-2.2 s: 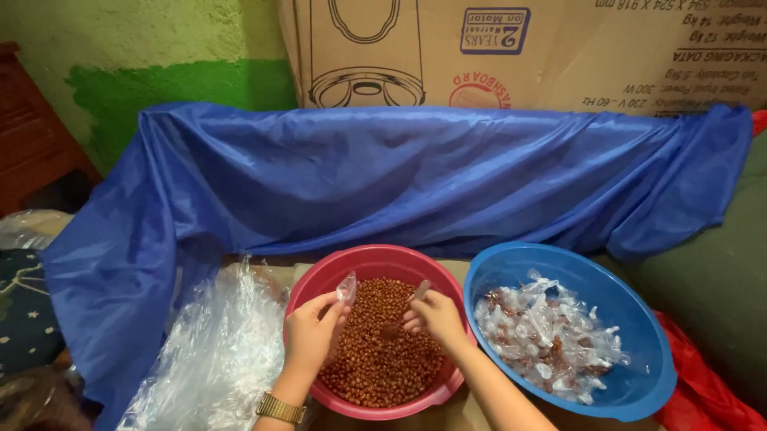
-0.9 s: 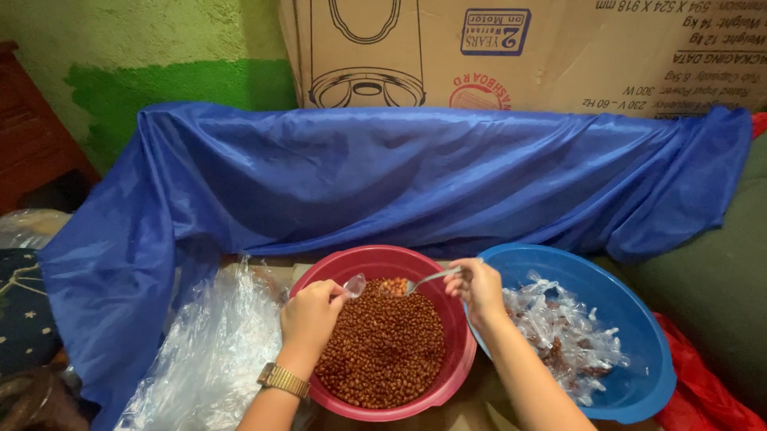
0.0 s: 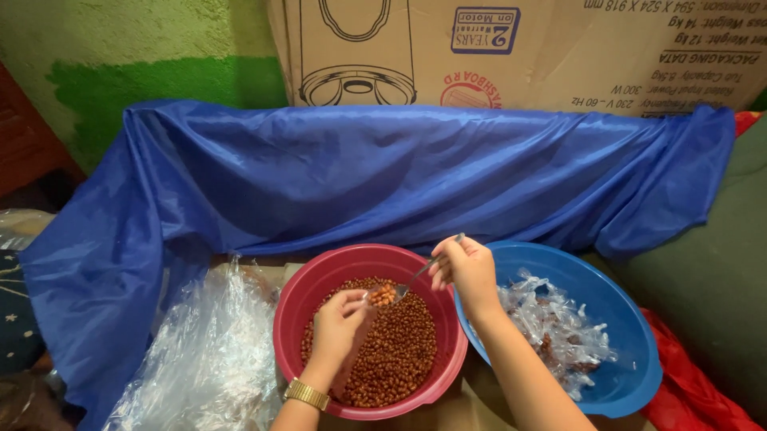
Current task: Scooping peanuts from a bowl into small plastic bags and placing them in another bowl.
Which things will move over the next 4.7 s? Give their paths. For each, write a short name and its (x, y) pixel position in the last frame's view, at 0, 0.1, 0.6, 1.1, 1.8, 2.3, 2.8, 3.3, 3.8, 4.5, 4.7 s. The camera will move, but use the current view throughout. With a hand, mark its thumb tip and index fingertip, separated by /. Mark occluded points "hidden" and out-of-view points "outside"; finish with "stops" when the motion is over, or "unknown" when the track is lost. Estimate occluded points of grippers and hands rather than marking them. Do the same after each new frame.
metal spoon: (418, 275) (417, 277) (399, 288) (407, 302) (399, 362) stops
small clear plastic bag: (356, 335) (364, 335) (378, 341) (351, 343) (347, 343) (365, 337) (384, 331) (386, 322) (383, 296) (396, 297) (373, 317)
left hand: (368, 307)/(370, 295) (373, 311)/(377, 297) (387, 323)/(385, 306) (353, 313)/(353, 294) (352, 312)/(352, 295) (370, 308)/(368, 293) (374, 300)/(364, 273) (376, 297)/(382, 275) (384, 274)/(385, 268) (400, 296)/(415, 311) (378, 297)/(393, 308)
right hand: (444, 250)/(435, 256) (438, 255)/(431, 261) (406, 271)/(410, 284) (414, 290)/(407, 291) (403, 326)/(402, 327) (384, 297)/(381, 301) (387, 290)/(387, 292) (391, 287)/(389, 285) (385, 286)/(400, 245) (434, 245)/(424, 241) (412, 286)/(385, 260)

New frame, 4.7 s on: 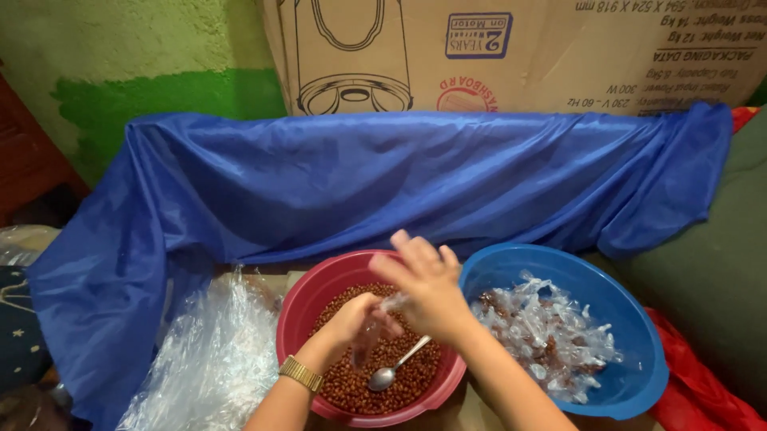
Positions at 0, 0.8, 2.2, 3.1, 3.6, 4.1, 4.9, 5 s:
small clear plastic bag: (375, 321) (384, 290) (363, 309) (373, 285) (369, 298) (364, 302) (381, 312) (383, 311)
left hand: (379, 301)/(395, 311) (394, 279)/(396, 273) (363, 304)/(372, 296) (372, 291)/(378, 288) (370, 299)/(375, 295) (360, 293)/(362, 304) (374, 298)/(378, 295) (374, 305)/(379, 292)
right hand: (413, 289)/(385, 264) (385, 295)/(371, 310) (358, 312)/(362, 306) (379, 292)/(384, 296) (377, 296)/(380, 304) (364, 305)/(362, 305) (377, 307)/(384, 323) (381, 304)/(382, 321)

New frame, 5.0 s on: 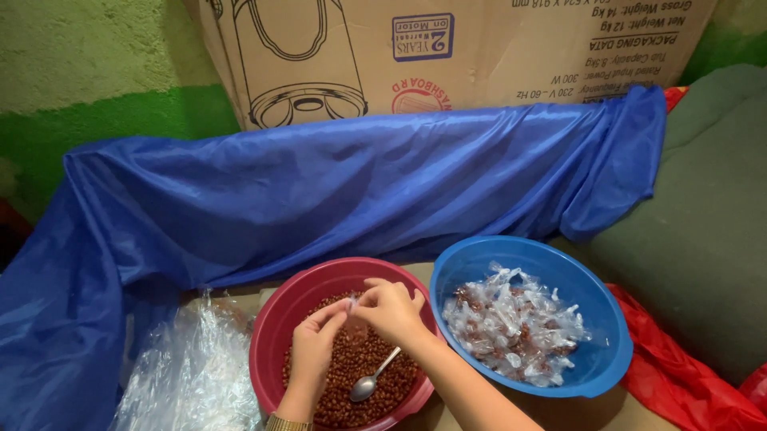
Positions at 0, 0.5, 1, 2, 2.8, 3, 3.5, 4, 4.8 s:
metal spoon: (380, 371) (380, 371) (380, 371) (397, 375) (392, 381) stops
small clear plastic bag: (355, 318) (361, 312) (483, 295) hidden hidden hidden hidden hidden hidden
small clear plastic bag: hidden hidden hidden (216, 419) (283, 335) (311, 335) (330, 344) (325, 341) (335, 307)
left hand: (345, 314)/(350, 300) (348, 330)/(336, 299) (237, 395)/(213, 371) (218, 403)/(220, 405) (273, 313)/(273, 297) (305, 322)/(304, 305) (300, 313)/(350, 313) (314, 277)/(325, 271) (354, 307)/(338, 308)
right hand: (352, 312)/(355, 328) (360, 294)/(362, 303) (481, 271)/(483, 273) (394, 374)/(388, 376) (325, 329)/(318, 356) (319, 333)/(321, 338) (329, 328)/(333, 334) (359, 400)/(357, 402) (348, 299)/(349, 299)

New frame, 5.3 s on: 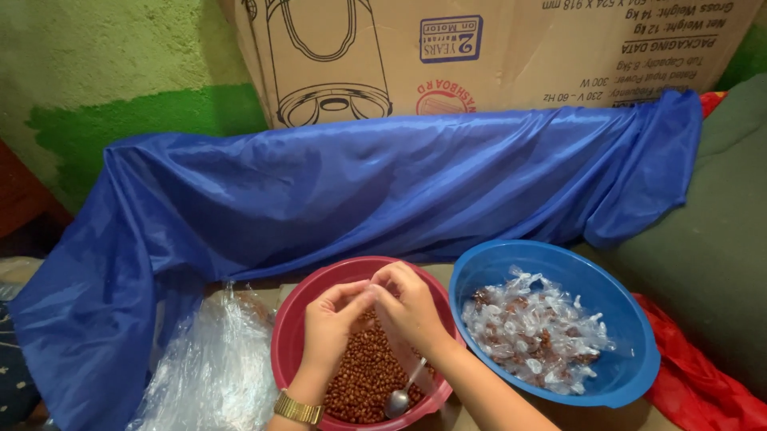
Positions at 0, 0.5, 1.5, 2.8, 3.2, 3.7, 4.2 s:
metal spoon: (411, 378) (411, 378) (411, 378) (400, 341) (398, 308) (401, 310) (393, 305)
small clear plastic bag: (398, 339) (373, 329) (346, 365) (341, 334) (349, 334) (354, 353) (389, 351)
left hand: (374, 294)/(372, 285) (354, 299)/(358, 306) (337, 329)/(342, 327) (335, 339)/(336, 335) (347, 337)/(349, 329) (359, 328)/(364, 321) (370, 324)/(370, 317)
right hand: (373, 287)/(375, 291) (368, 288)/(371, 289) (394, 325)/(379, 328) (413, 333)/(411, 338) (419, 295)/(420, 303) (418, 298)/(421, 306) (416, 292)/(414, 299)

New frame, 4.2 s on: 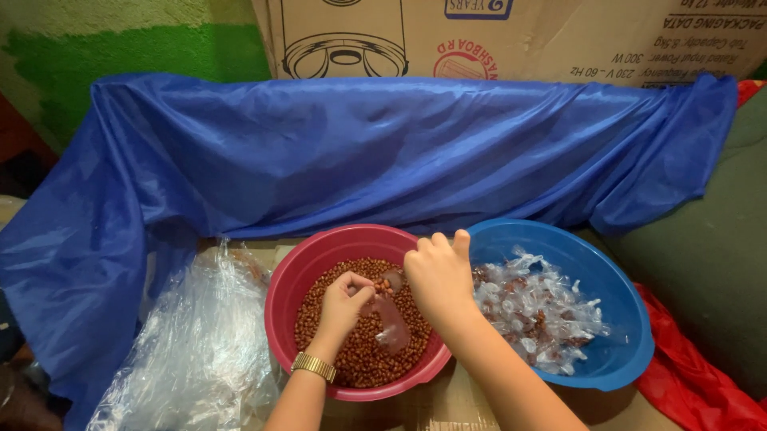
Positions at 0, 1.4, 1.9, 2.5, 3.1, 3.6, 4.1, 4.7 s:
metal spoon: (404, 275) (403, 340) (427, 277) (423, 272) (395, 270) (426, 296) (408, 348) (395, 335)
small clear plastic bag: (388, 320) (357, 295) (366, 288) (373, 297) (371, 295) (367, 292) (374, 305) (379, 271)
left hand: (371, 292)/(372, 285) (346, 275)/(347, 269) (360, 290)/(364, 285) (372, 289)/(378, 284) (373, 282)/(374, 277) (361, 265)/(364, 256) (370, 264)/(368, 253) (396, 300)/(400, 294)
right hand: (423, 263)/(420, 271) (416, 326)/(412, 329) (443, 271)/(452, 270) (435, 264)/(445, 265) (413, 256)/(414, 263) (451, 270)/(444, 274) (415, 342)/(412, 330) (382, 247)/(370, 249)

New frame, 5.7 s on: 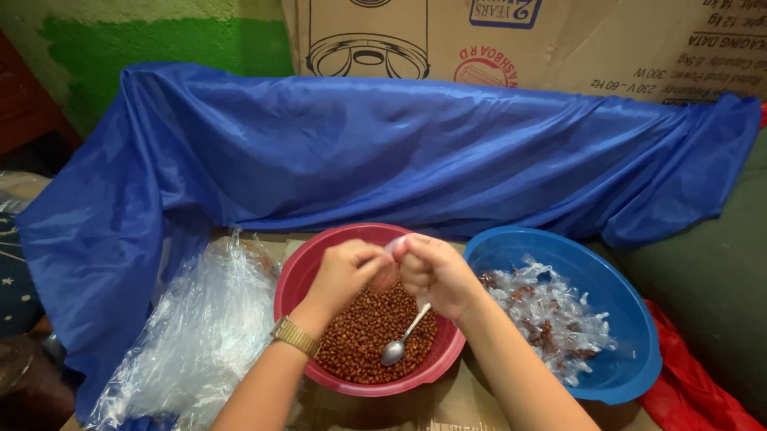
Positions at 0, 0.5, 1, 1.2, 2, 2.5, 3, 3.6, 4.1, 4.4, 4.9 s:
small clear plastic bag: (391, 261) (385, 314) (374, 289) (373, 302) (379, 264) (381, 263) (383, 273) (382, 281) (383, 287) (428, 257) (494, 288)
left hand: (389, 260)/(391, 262) (391, 314)/(395, 307) (380, 263)/(382, 255) (391, 283)/(391, 276) (382, 259)/(389, 257) (381, 259)/(388, 261) (388, 270)/(395, 272) (388, 267)/(384, 272) (389, 281)/(386, 278) (330, 285)/(332, 281) (244, 361)/(241, 358)
right hand: (405, 239)/(398, 250) (393, 296)/(390, 295) (386, 265)/(385, 272) (390, 271)/(385, 260) (377, 274)/(388, 270) (378, 274)/(385, 273) (392, 269)/(394, 272) (387, 275)/(388, 272) (385, 265)/(386, 263) (451, 249)/(449, 246) (502, 295)/(498, 292)

